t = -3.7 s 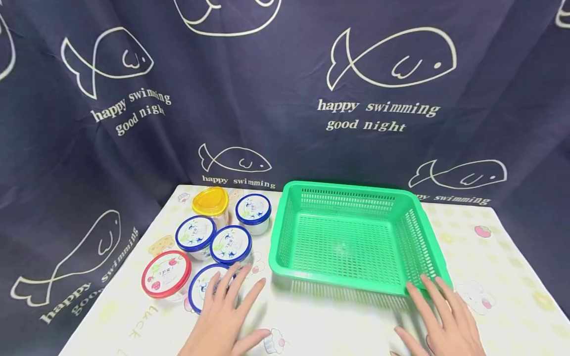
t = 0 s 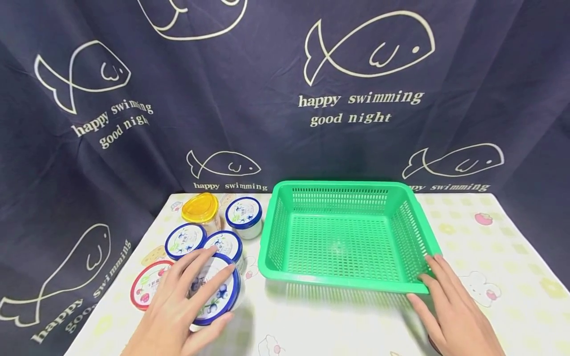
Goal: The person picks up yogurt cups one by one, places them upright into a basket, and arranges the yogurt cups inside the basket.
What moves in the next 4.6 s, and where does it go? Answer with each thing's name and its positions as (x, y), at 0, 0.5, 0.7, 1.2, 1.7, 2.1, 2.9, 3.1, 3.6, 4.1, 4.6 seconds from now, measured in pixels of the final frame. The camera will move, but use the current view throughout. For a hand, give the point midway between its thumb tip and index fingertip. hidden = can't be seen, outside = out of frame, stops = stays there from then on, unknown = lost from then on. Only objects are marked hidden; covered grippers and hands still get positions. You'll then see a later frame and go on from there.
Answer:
white yogurt cup with blue-rimmed lid: (212, 290) (216, 272) (224, 266) (237, 252) (251, 244) (256, 237) (272, 229) (278, 225) (287, 221) (292, 217) (296, 214)
left hand: (238, 294) (241, 277) (250, 271) (264, 255) (277, 249) (284, 241) (297, 233) (303, 229) (309, 224) (313, 219) (316, 216)

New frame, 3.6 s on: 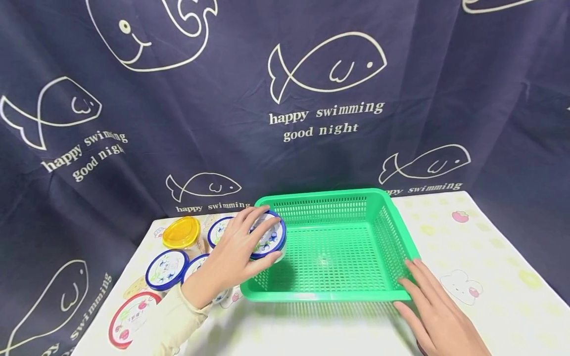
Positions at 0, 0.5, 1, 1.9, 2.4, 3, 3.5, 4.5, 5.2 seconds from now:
white yogurt cup with blue-rimmed lid: (265, 236) (271, 232) (275, 228) (276, 220) (279, 218) (282, 218) (282, 220) (286, 226) (282, 225)
left hand: (286, 237) (291, 231) (294, 228) (293, 218) (297, 216) (300, 215) (301, 216) (299, 224) (276, 225)

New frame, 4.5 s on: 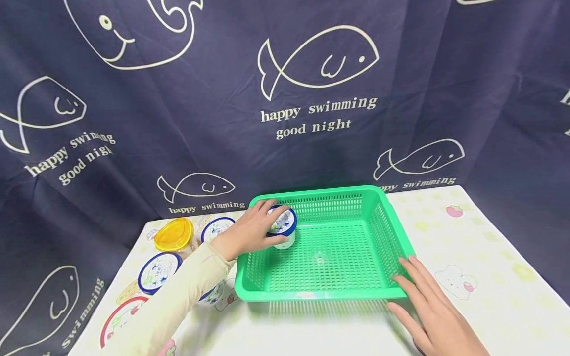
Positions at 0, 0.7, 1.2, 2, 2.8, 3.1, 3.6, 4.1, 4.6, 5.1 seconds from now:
left hand: (294, 223) (269, 225) (254, 229) (238, 241) (229, 251) (227, 253) (223, 259) (219, 263) stops

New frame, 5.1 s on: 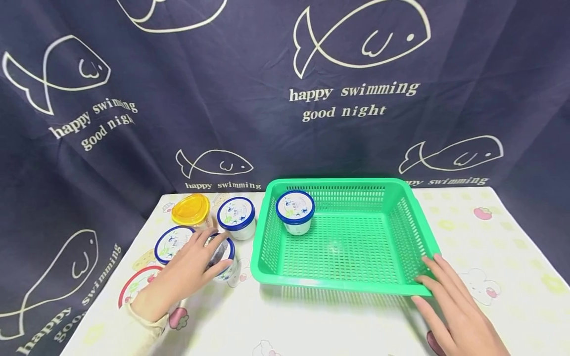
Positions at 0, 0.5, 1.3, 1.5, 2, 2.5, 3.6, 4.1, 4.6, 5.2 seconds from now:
white yogurt cup with blue-rimmed lid: (217, 256) (217, 256) (219, 258) (220, 258) (217, 254) (214, 248) (210, 225) (214, 223) (219, 224) (228, 220)
left hand: (235, 249) (237, 250) (238, 253) (239, 254) (235, 249) (232, 242) (227, 222) (231, 218) (237, 220) (247, 217)

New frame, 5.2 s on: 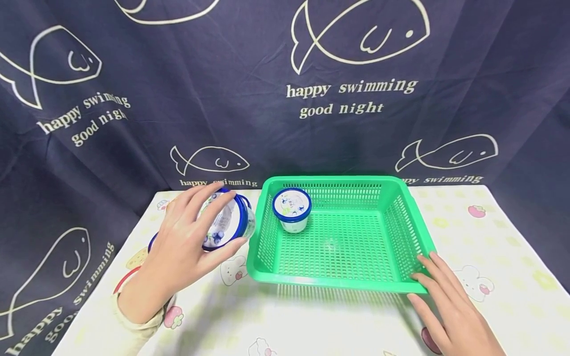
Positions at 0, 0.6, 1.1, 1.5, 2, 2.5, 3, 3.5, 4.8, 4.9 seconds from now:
white yogurt cup with blue-rimmed lid: (224, 220) (235, 215) (240, 218) (249, 222) (264, 226) (273, 231) (277, 233) (279, 235) (285, 243) (285, 243)
left hand: (244, 216) (253, 213) (261, 216) (272, 221) (286, 225) (296, 232) (301, 233) (302, 235) (310, 242) (310, 243)

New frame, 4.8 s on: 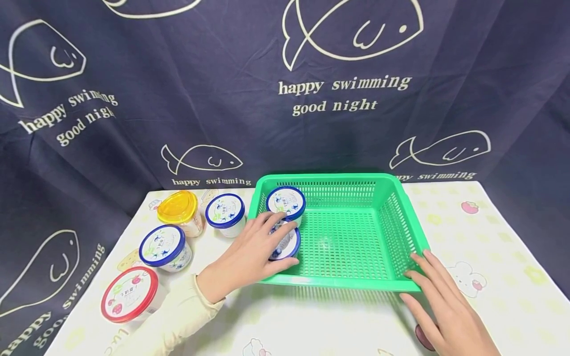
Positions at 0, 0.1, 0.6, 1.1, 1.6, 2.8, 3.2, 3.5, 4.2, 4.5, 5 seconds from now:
left hand: (304, 242) (304, 242) (304, 245) (305, 247) (304, 250) (291, 242) (285, 235) (280, 230) (271, 225) (266, 221) (258, 218)

